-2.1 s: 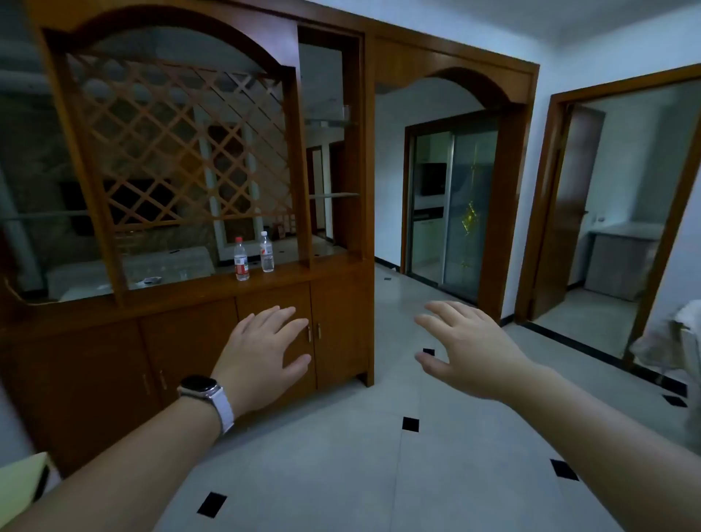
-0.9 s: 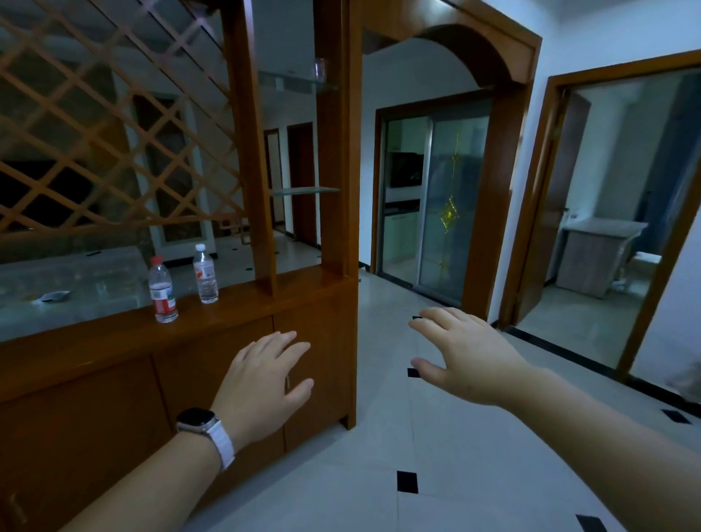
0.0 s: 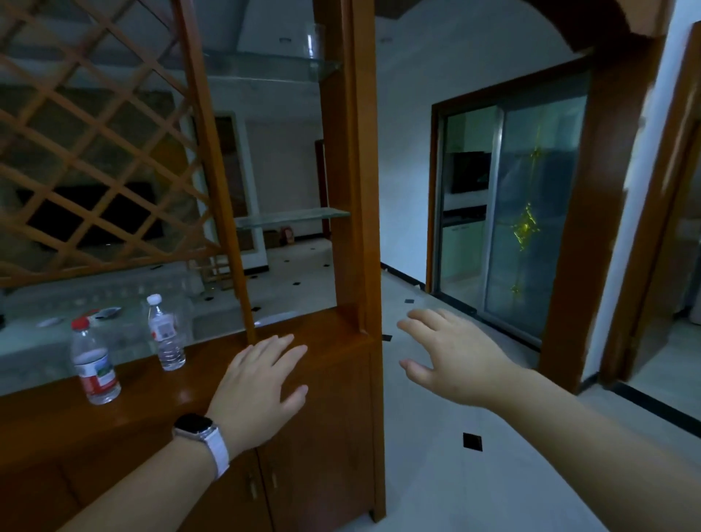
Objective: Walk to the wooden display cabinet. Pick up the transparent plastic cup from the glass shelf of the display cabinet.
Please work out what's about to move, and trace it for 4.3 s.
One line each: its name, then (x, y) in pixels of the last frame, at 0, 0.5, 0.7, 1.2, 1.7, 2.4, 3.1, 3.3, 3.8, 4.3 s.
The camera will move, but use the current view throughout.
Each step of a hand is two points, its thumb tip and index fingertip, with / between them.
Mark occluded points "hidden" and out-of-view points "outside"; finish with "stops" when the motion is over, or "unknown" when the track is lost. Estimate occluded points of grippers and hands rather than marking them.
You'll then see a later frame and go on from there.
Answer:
transparent plastic cup: (314, 43) (314, 43) (314, 43) (314, 43) (314, 43) (314, 43) (305, 39) (305, 33) (312, 19) (326, 55)
left hand: (308, 384)/(307, 342) (294, 282)/(291, 263) (294, 264)/(292, 246) (294, 210)/(290, 193) (312, 125)/(306, 102) (303, 33)/(293, 31) (303, 31)/(293, 33) (302, 29)/(296, 34) (314, 16)/(312, 18) (326, 57)/(321, 48)
right hand: (399, 359)/(395, 319) (343, 281)/(343, 262) (337, 258)/(336, 240) (330, 201)/(326, 185) (345, 110)/(341, 95) (311, 27)/(318, 21) (309, 44)/(314, 26) (307, 40)/(309, 32) (317, 26)/(319, 8) (329, 68)/(328, 49)

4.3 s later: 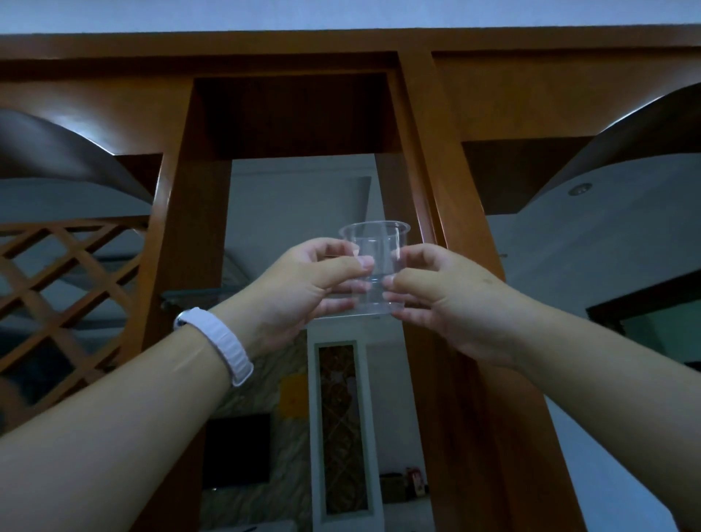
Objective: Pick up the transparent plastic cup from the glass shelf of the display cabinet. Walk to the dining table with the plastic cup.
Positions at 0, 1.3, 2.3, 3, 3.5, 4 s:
transparent plastic cup: (376, 264) outside hidden hidden hidden hidden
left hand: (371, 266)/(365, 254) outside unknown
right hand: (381, 285)/(384, 255) outside unknown

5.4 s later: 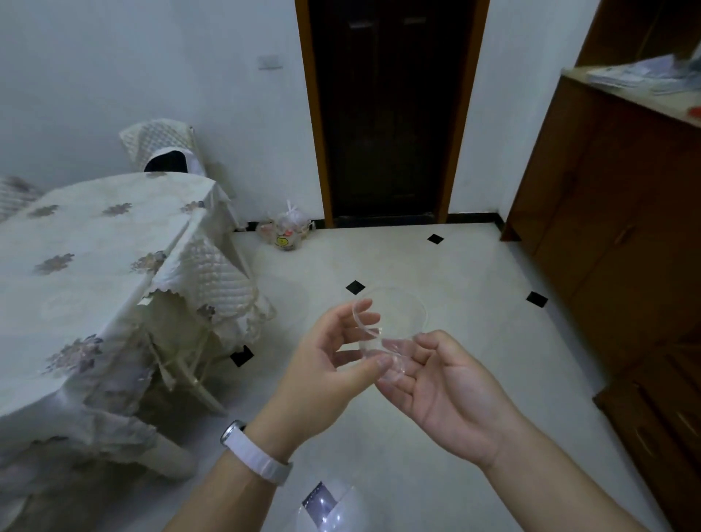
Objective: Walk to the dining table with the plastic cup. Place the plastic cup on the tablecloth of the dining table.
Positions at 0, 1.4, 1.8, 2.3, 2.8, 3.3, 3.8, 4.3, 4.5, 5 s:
transparent plastic cup: (388, 333) (276, 141) (283, 110) (248, 104) (186, 101) (141, 109) (122, 114) (102, 125) (99, 140) (100, 172)
left hand: (387, 360)/(373, 304) (273, 141)/(267, 130) (283, 111)/(276, 98) (251, 106)/(240, 99) (188, 101)/(176, 95) (144, 107)/(130, 103) (128, 112)/(113, 111) (108, 122)/(91, 121) (106, 135)/(90, 136) (107, 174)/(90, 173)
right hand: (409, 340)/(382, 341) (286, 142)/(279, 152) (291, 109)/(281, 123) (255, 102)/(248, 113) (192, 97)/(187, 112) (147, 107)/(141, 120) (126, 111)/(124, 121) (104, 125)/(104, 130) (101, 141)/(101, 145) (102, 167)/(103, 171)

